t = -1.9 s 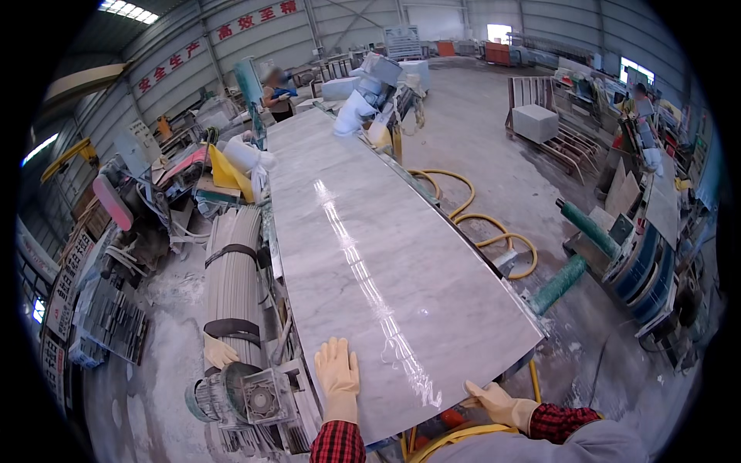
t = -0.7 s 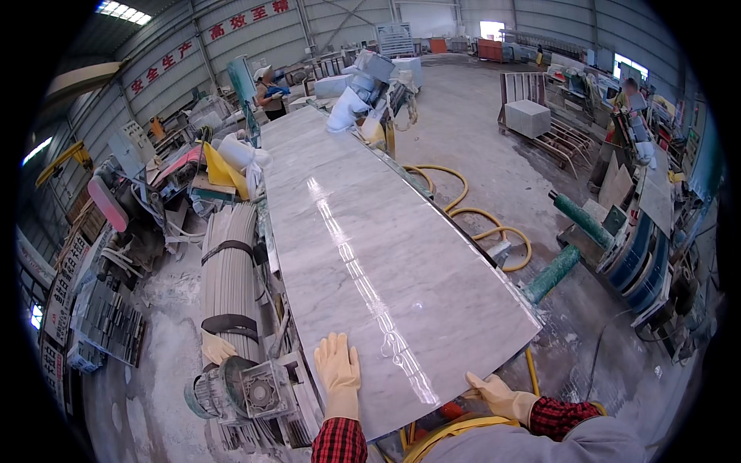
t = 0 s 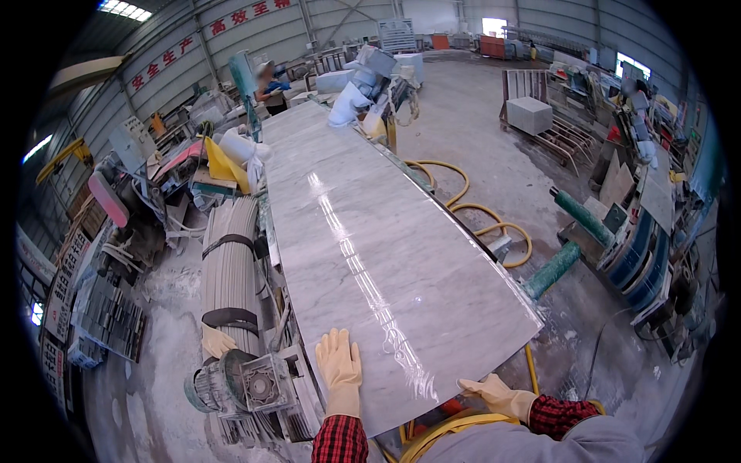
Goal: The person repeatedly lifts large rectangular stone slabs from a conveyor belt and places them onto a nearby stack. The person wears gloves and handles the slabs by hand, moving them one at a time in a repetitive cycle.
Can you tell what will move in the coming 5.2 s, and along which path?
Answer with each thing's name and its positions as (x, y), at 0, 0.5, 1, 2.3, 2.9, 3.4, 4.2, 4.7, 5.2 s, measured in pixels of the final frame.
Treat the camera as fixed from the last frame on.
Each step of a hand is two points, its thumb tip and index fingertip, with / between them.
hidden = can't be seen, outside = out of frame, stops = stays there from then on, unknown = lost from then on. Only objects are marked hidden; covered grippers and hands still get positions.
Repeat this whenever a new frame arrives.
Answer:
polished grey-white marble slab: (411, 328) (412, 335) (414, 340) (422, 353) (444, 353) (502, 344) (659, 250) (658, 270) (658, 245)
right hand: (464, 387)/(459, 385) (469, 393)/(458, 387) (469, 399)/(463, 384) (464, 387)/(463, 397) (461, 393)/(459, 396) (467, 407)/(456, 398) (650, 273)/(645, 273) (635, 322)/(640, 303) (639, 341)/(643, 318)

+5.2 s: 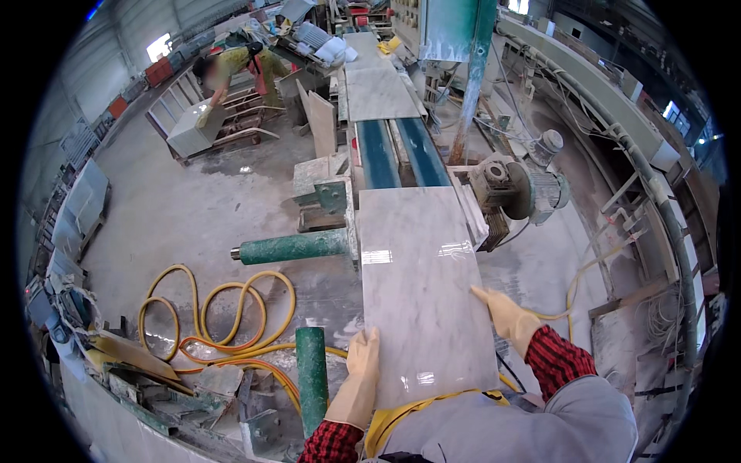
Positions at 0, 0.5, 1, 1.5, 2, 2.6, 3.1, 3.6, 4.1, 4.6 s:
polished grey-white marble slab: (423, 287) (412, 230) (408, 152) (407, 149) (405, 147) (386, 169) stops
left hand: (377, 329)/(368, 330) (369, 342)/(372, 345) (366, 262)/(370, 274) (362, 263)/(374, 272) (363, 248)/(373, 257) (341, 310)/(355, 318) (327, 435)/(337, 423) outside outside outside
right hand: (488, 316)/(471, 289) (468, 323)/(463, 323) (461, 256)/(452, 265) (448, 250)/(440, 266) (446, 237)/(439, 251) (421, 267)/(415, 290) (314, 392)/(345, 394) outside outside outside

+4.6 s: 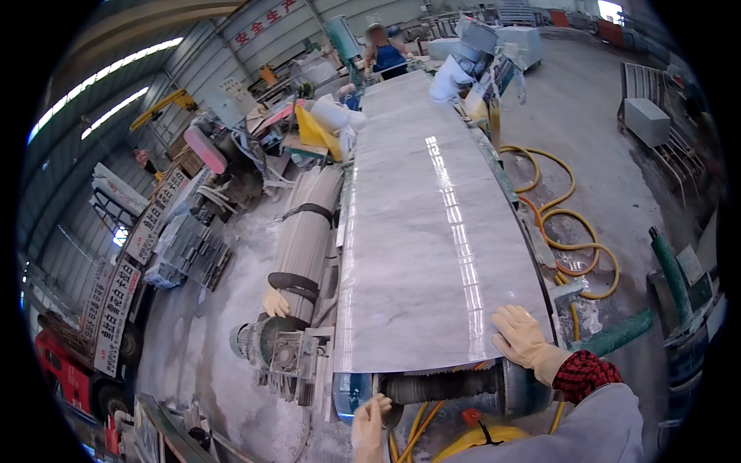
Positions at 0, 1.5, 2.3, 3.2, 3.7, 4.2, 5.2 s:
polished grey-white marble slab: (434, 303) (430, 301) (428, 307) (426, 312) (427, 315) (428, 316) (428, 321)
left hand: (373, 402)/(380, 397) (379, 342)/(373, 326) (377, 344)/(372, 329) (376, 346)/(371, 332) stops
right hand: (497, 336)/(497, 323) (518, 318)/(521, 306) (519, 321)/(522, 308) (521, 324)/(523, 312) (522, 326)/(524, 314) (522, 327)/(524, 317) (524, 332)/(525, 322)

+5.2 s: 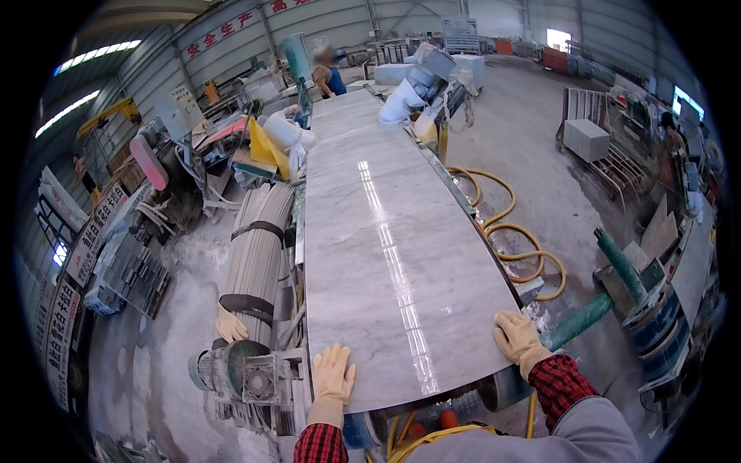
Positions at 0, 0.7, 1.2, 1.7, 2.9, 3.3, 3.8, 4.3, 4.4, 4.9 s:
polished grey-white marble slab: (405, 331) (409, 334) (417, 329) (419, 334) (420, 339) (420, 341) (421, 344) (421, 348) stops
left hand: (353, 368)/(346, 351) (347, 359)/(339, 344) (343, 359)/(332, 345) (342, 361)/(332, 348) (340, 364)/(331, 352) (340, 365)/(331, 352) (341, 368)/(332, 356) stops
right hand: (499, 329)/(499, 320) (499, 338)/(500, 327) (497, 339)/(498, 327) (495, 339)/(497, 327) (498, 342)/(499, 331) (498, 344)/(498, 332) (500, 346)/(502, 334) stops

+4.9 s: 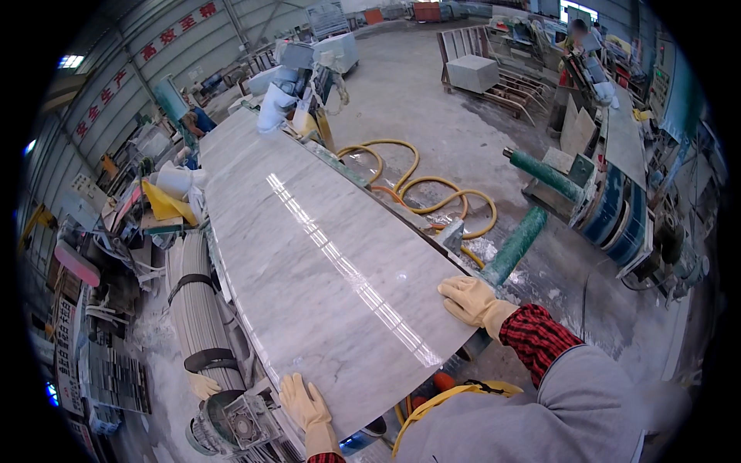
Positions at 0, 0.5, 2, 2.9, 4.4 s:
polished grey-white marble slab: (369, 336) (371, 338) (374, 343) (378, 347) (398, 344)
left hand: (312, 387)/(297, 376) (313, 390)/(299, 378) (317, 394)/(302, 383) (319, 398)/(305, 387) (330, 348)/(314, 354)
right hand: (449, 301)/(445, 291) (451, 302)/(447, 293) (456, 307)/(451, 296) (459, 310)/(454, 300) (427, 373)/(419, 362)

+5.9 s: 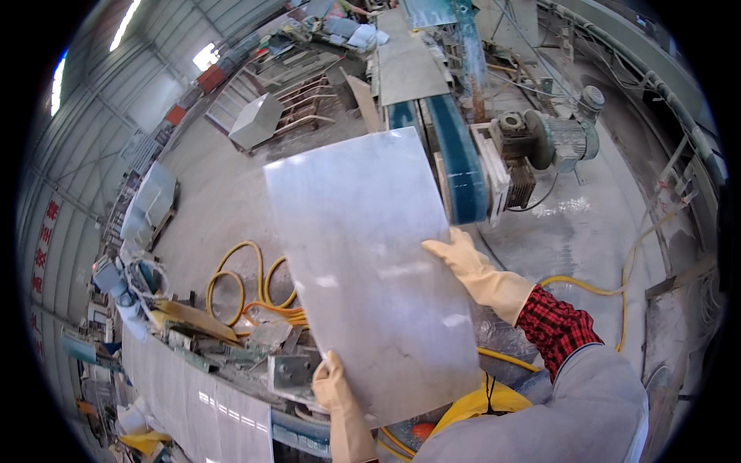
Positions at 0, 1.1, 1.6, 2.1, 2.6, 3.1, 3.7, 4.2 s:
polished grey-white marble slab: (370, 272) (442, 231) (436, 194) (430, 164) (436, 162) (435, 162) (434, 157) (433, 155)
left hand: (330, 353)/(339, 357) (394, 258)/(397, 271) (395, 269)/(402, 278) (392, 227)/(394, 238) (396, 228)/(408, 238) (404, 235)/(419, 249) (403, 226)/(417, 242) (404, 223)/(419, 239)
right hand: (424, 245)/(433, 239) (486, 230)/(490, 228) (491, 259)/(494, 268) (480, 209)/(496, 226) (489, 218)/(487, 233) (472, 221)/(462, 242) (472, 216)/(462, 236) (471, 208)/(462, 230)

